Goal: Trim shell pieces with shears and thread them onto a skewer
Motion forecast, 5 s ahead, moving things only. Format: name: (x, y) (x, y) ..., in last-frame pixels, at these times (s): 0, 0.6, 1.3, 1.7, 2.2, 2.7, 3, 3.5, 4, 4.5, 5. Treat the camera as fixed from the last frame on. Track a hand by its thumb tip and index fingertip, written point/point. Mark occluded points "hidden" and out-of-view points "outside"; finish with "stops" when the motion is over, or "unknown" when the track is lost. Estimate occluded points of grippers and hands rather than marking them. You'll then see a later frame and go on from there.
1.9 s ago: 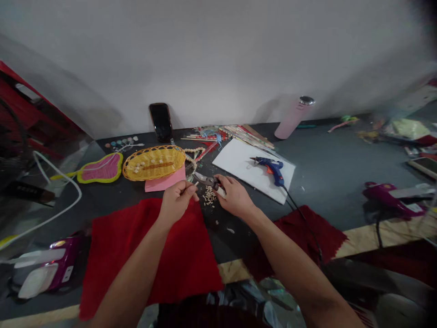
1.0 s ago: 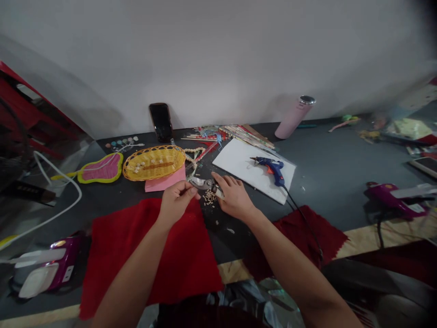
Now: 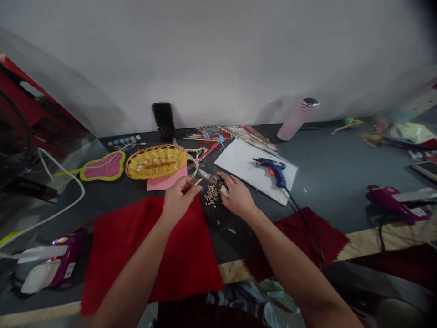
metal shears with red and black handles: (220, 183) (220, 184) (219, 185) (220, 186) (220, 185) (220, 184) (219, 185) (219, 187) (220, 188) (218, 192) (230, 179)
thin wooden skewer: (190, 189) (191, 190) (190, 189) (192, 189) (192, 190) (190, 188) (190, 190) (189, 189) (191, 190) (192, 190) (177, 182)
left hand: (199, 186)/(197, 185) (199, 187)/(197, 193) (198, 186)/(197, 190) (198, 188)/(198, 192) (198, 187)/(197, 194) (198, 187)/(197, 189) (196, 186)/(196, 192) (194, 185)/(195, 190) (196, 186)/(197, 192) (196, 187)/(197, 193) (185, 178)/(187, 183)
right hand: (221, 190)/(218, 173) (220, 191)/(216, 173) (221, 191)/(217, 178) (220, 193)/(215, 180) (221, 191)/(217, 174) (222, 193)/(217, 178) (222, 192)/(215, 175) (221, 192)/(215, 179) (220, 195)/(213, 183) (216, 200)/(210, 191) (225, 185)/(230, 171)

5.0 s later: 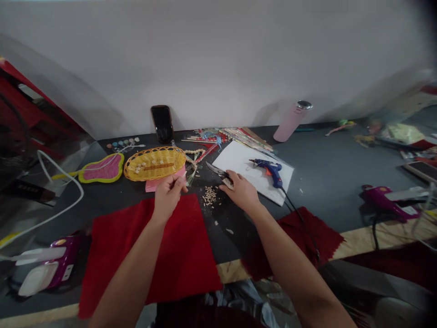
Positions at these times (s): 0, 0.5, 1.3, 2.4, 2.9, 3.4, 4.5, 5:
thin wooden skewer: (175, 183) (182, 185) (194, 175) (194, 197) (197, 199) (196, 200) (185, 205) (183, 203)
left hand: (183, 179)/(185, 184) (196, 177)/(197, 177) (203, 172)/(203, 171) (203, 195)/(206, 187) (207, 199)/(210, 193) (206, 199)/(209, 194) (194, 189)/(192, 187) (190, 188)/(189, 186)
right hand: (222, 186)/(227, 172) (223, 189)/(226, 177) (228, 179)/(221, 173) (216, 191)/(213, 190) (213, 192)/(211, 192) (212, 197)/(211, 202) (224, 189)/(228, 186) (227, 178)/(227, 174)

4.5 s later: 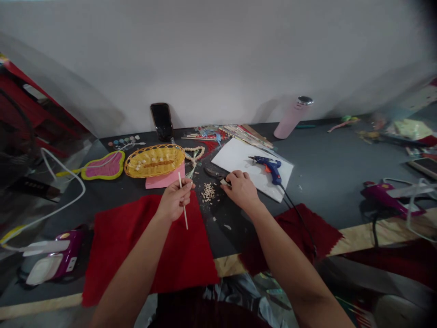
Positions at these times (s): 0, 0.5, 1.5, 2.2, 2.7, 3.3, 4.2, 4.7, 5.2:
metal shears with red and black handles: (225, 180) (230, 171) (207, 184) (207, 185) (207, 184) (211, 183) (227, 176) stops
thin wooden skewer: (183, 200) (182, 199) (174, 196) (174, 197) (174, 197) (175, 197) (184, 200) (184, 204) (188, 206)
left hand: (192, 185)/(190, 183) (188, 184)/(187, 183) (178, 181)/(176, 177) (178, 184)/(175, 177) (178, 184)/(175, 177) (179, 184)/(176, 177) (191, 182)/(194, 182) (194, 187)/(192, 174) (198, 190)/(199, 179)
right hand: (223, 186)/(226, 183) (225, 175)/(226, 171) (215, 197)/(205, 188) (216, 195)/(205, 187) (215, 194)/(207, 187) (216, 191)/(210, 184) (225, 183)/(226, 178) (219, 184)/(214, 183) (219, 182)/(216, 183)

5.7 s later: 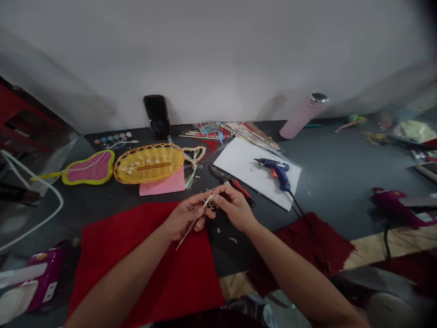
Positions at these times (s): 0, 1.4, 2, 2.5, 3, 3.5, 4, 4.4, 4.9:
thin wooden skewer: (194, 221) (188, 226) (191, 210) (191, 210) (183, 212) (176, 215) stops
left hand: (204, 209)/(211, 195) (207, 204)/(208, 205) (205, 206)/(207, 206) (204, 206)/(206, 208) (202, 206)/(205, 205) (202, 207)/(204, 208) (202, 207)/(201, 205) stops
right hand: (215, 197)/(214, 196) (210, 205)/(207, 201) (209, 204)/(207, 201) (209, 204)/(208, 207) (208, 204)/(207, 206) (207, 204)/(208, 211) (209, 203)/(210, 209) (209, 203)/(209, 208) (207, 203)/(206, 206)

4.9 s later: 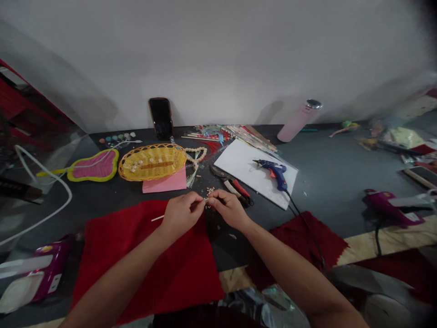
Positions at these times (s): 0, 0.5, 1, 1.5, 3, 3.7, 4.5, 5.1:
metal shears with red and black handles: (231, 184) (231, 184) (231, 184) (231, 184) (223, 185) (215, 187) (217, 191) (218, 191)
thin wooden skewer: (180, 210) (181, 212) (181, 213) (179, 208) (182, 190) (176, 189) (183, 195) (185, 196)
left hand: (203, 202)/(203, 203) (205, 203)/(205, 204) (205, 203)/(205, 205) (201, 198)/(200, 201) (191, 185)/(191, 188) (190, 185)/(191, 184) (197, 191)/(198, 192) (199, 193)/(198, 196)
right hand: (209, 200)/(208, 203) (212, 201)/(210, 203) (212, 201)/(211, 203) (215, 196)/(211, 197) (229, 199)/(218, 187) (227, 201)/(214, 189) (221, 199)/(217, 176) (224, 200)/(215, 178)

